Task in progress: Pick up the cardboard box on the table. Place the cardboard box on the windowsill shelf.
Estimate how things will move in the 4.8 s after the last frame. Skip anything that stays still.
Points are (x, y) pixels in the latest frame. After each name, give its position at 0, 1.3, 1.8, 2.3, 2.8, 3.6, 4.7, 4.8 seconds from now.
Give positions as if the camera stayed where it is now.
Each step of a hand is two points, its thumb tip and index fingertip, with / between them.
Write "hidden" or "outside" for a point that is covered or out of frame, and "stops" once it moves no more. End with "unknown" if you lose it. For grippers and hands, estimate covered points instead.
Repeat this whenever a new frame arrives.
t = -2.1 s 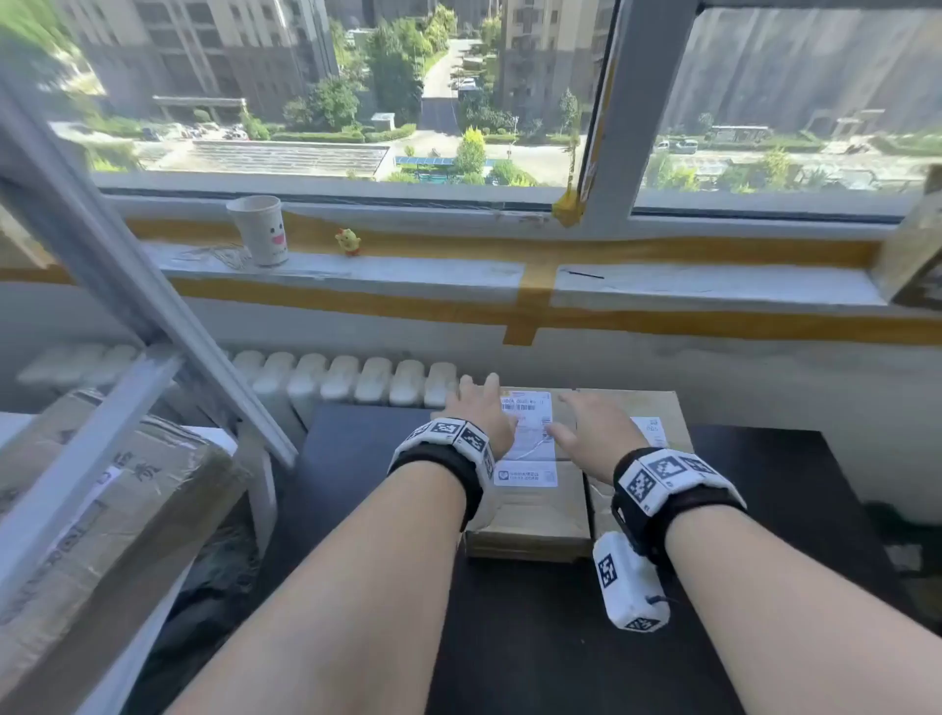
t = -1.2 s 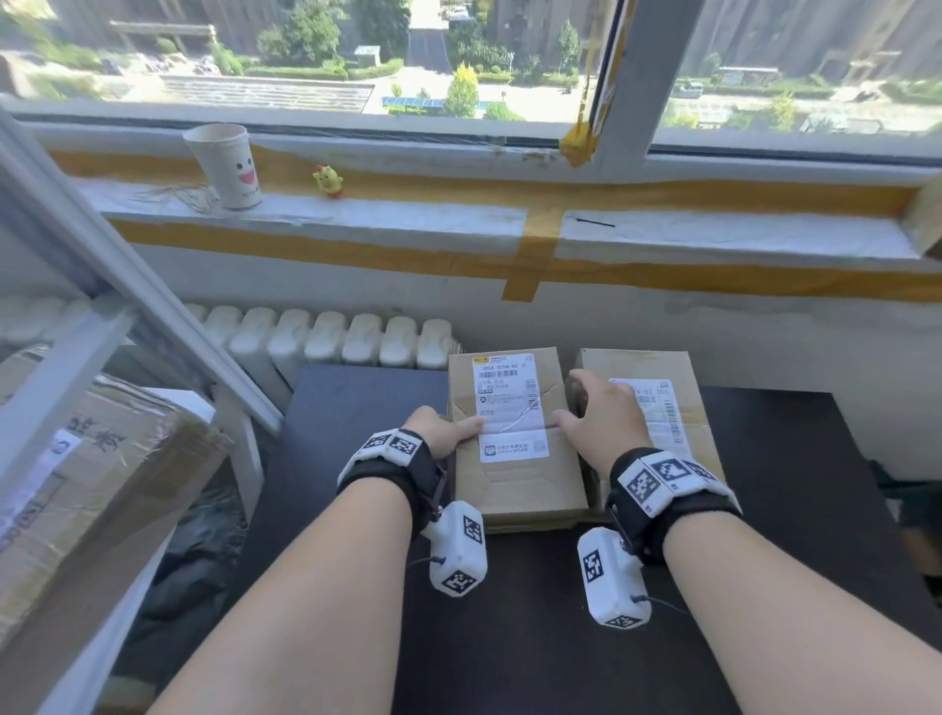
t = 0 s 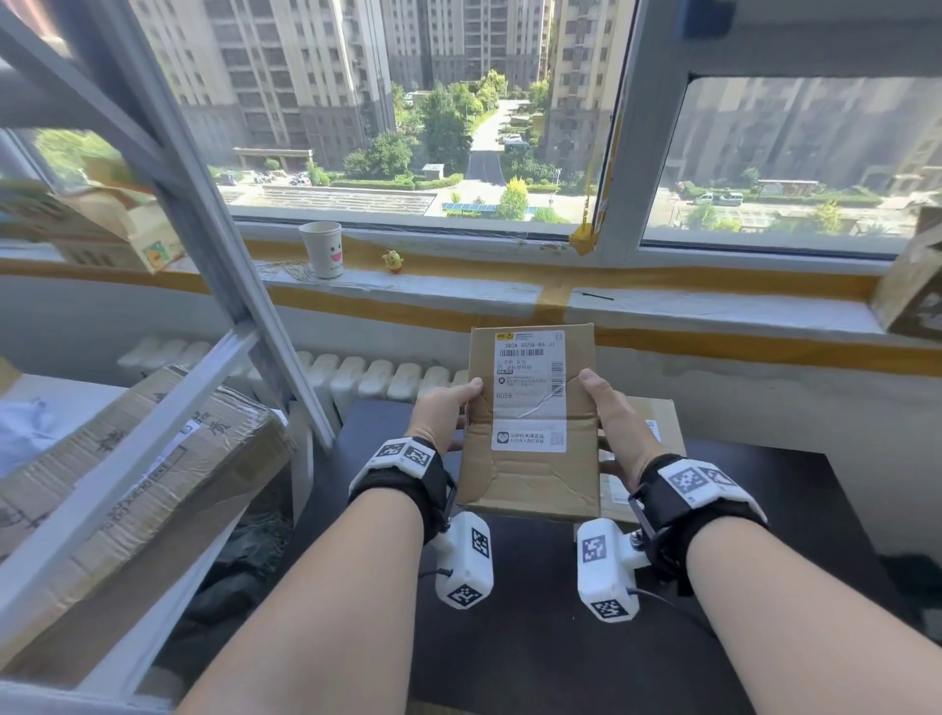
brown cardboard box with white and yellow label: (531, 420) outside outside hidden hidden hidden outside outside
left hand: (480, 381)/(480, 395) (320, 623)/(303, 691) outside unknown
right hand: (580, 370)/(566, 392) outside outside outside unknown

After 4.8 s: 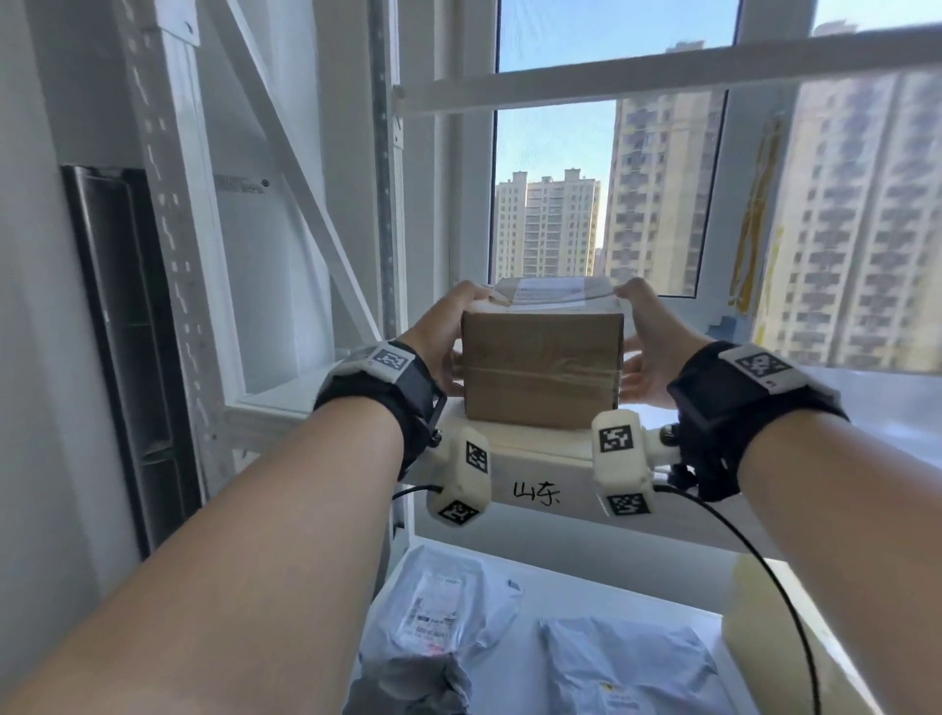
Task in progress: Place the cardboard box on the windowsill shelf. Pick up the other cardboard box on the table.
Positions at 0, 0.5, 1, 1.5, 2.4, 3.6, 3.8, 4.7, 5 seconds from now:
brown cardboard box with white and yellow label: (542, 352) (540, 361) (569, 371) (569, 371) hidden hidden hidden hidden hidden
left hand: (498, 299)/(496, 328) (512, 301)/(524, 329) (548, 283)/(537, 255) outside unknown
right hand: (605, 290)/(597, 338) (602, 308)/(596, 359) (694, 345)/(696, 369) outside unknown

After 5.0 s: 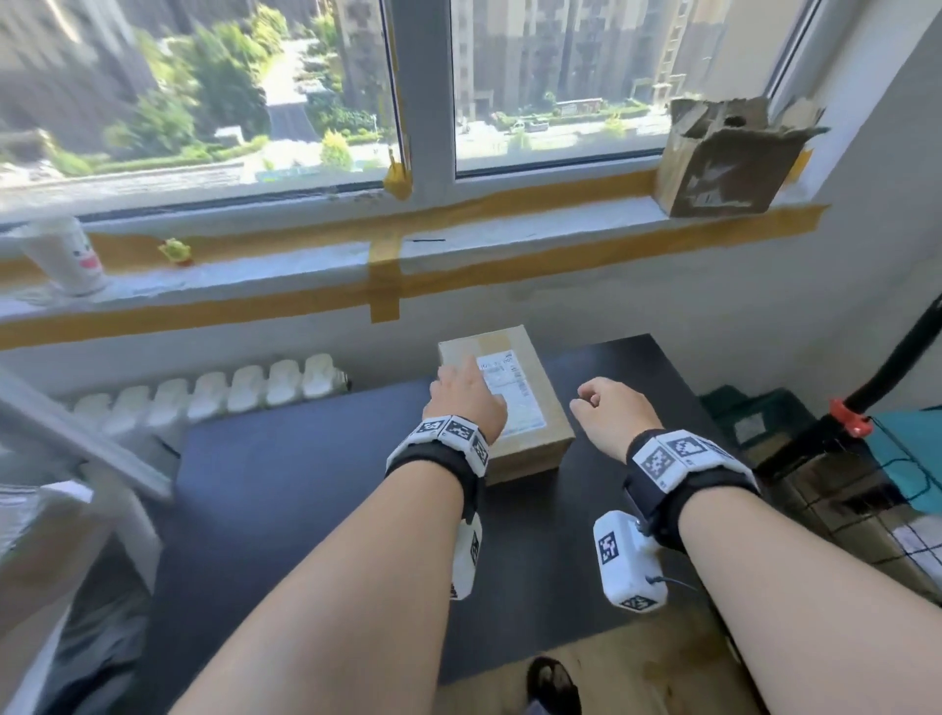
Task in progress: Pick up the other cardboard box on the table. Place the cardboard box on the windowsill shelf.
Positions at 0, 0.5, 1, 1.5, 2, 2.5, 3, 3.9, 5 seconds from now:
taped cardboard box with white barcode label: (508, 401) (502, 399) (501, 399) (494, 393) (491, 396) (470, 432) (467, 526) outside hidden
left hand: (488, 395)/(475, 369) (469, 380)/(435, 391) (466, 380)/(466, 408) (445, 366)/(457, 389) (445, 358)/(437, 388) (424, 402)/(417, 420) (401, 507)/(417, 522) outside unknown
right hand: (579, 400)/(581, 391) (534, 380)/(542, 378) (527, 375)/(529, 384) (529, 345)/(521, 376) (520, 344)/(513, 376) (516, 387)/(499, 417) (520, 483)/(495, 520) outside unknown

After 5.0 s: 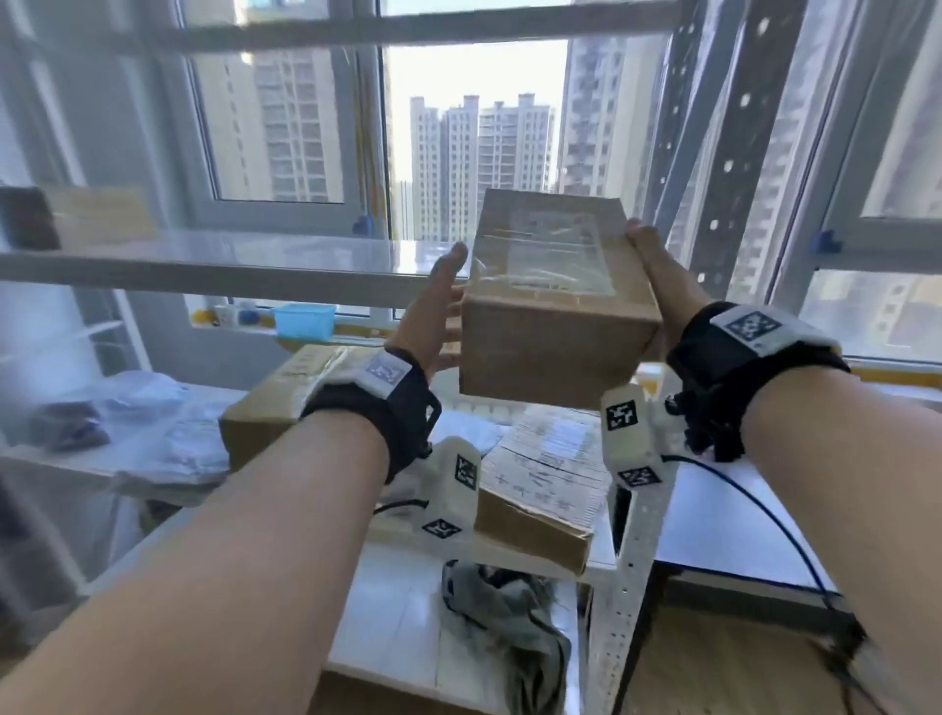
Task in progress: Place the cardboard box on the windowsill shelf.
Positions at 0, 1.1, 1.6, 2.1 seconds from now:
taped cardboard box with white barcode label: (555, 296) (539, 226) stops
left hand: (472, 243)/(497, 281) (498, 178)/(505, 203) (501, 191)/(506, 220) (475, 199)/(477, 227)
right hand: (614, 220)/(584, 276) (585, 182)/(567, 205) (580, 193)/(570, 207) (588, 187)/(592, 208)

